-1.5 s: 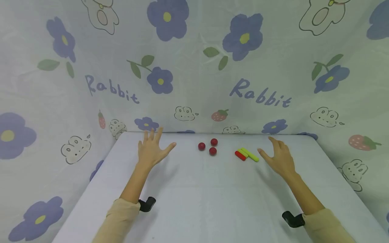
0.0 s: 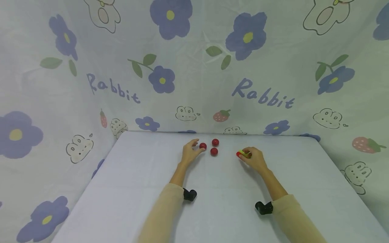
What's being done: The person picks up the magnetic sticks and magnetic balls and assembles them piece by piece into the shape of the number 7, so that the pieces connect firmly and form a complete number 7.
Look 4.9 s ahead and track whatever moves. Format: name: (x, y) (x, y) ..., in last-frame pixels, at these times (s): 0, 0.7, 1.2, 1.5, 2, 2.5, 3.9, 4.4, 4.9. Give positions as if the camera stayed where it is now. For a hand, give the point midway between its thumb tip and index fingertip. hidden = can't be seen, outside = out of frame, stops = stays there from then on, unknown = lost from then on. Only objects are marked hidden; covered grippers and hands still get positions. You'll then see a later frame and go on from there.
red magnetic ball: (203, 146) (203, 146) (202, 150) (203, 156) (204, 160) (206, 161) stops
red magnetic stick: (241, 156) (239, 157) (239, 156) (237, 159) (230, 162) (224, 163) (219, 164) stops
left hand: (198, 145) (202, 146) (200, 151) (200, 157) (201, 161) (203, 163) stops
right hand: (239, 155) (237, 158) (236, 158) (234, 162) (226, 164) (219, 166) (214, 167) (213, 167) (216, 166)

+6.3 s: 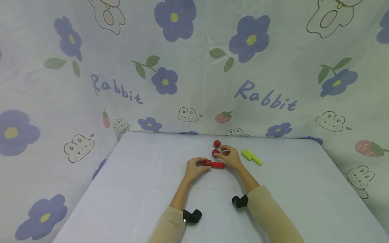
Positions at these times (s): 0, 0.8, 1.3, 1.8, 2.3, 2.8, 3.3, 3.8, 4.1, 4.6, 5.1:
red magnetic ball: (216, 153) (216, 152) (225, 156) (231, 162) (230, 163) stops
right hand: (214, 152) (212, 153) (221, 156) (228, 163) (226, 165) (224, 166) (226, 166) (225, 166) (226, 166) (226, 165) (234, 160)

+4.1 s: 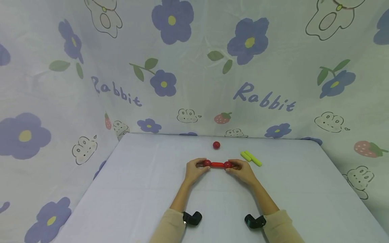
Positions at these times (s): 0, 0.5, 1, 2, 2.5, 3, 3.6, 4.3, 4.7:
right hand: (225, 167) (225, 167) (233, 161) (251, 158) (256, 160) (255, 162) (254, 160) (251, 161) (247, 164)

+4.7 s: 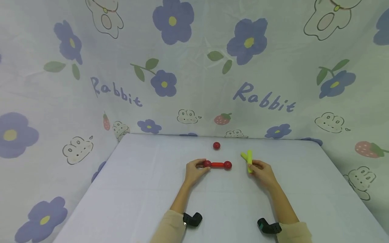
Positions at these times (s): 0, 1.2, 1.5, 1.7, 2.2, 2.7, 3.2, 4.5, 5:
long yellow magnetic stick: (250, 162) (240, 171) (239, 171) (238, 173) (232, 179) (226, 183) (225, 181) (224, 178) (224, 177)
right hand: (247, 165) (237, 173) (236, 172) (235, 173) (230, 178) (224, 180) (223, 178) (223, 174) (223, 172)

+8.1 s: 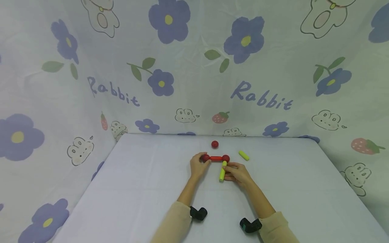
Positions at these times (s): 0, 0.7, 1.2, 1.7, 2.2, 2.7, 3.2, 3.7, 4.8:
left hand: (205, 158) (204, 158) (205, 161) (217, 168) (221, 168) stops
right hand: (222, 167) (222, 167) (222, 168) (221, 168) (222, 169) (223, 169) (223, 168) (223, 168) (245, 155)

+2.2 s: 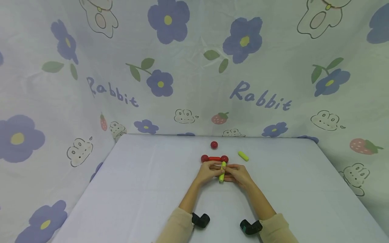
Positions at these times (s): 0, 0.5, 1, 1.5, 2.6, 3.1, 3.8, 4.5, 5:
short yellow magnetic stick: (243, 156) (243, 156) (243, 156) (243, 156) (243, 156) (242, 155) (244, 157) (240, 168) (237, 173)
right hand: (221, 169) (222, 169) (222, 169) (223, 169) (244, 156) (242, 155) (243, 158) (238, 169) (234, 176)

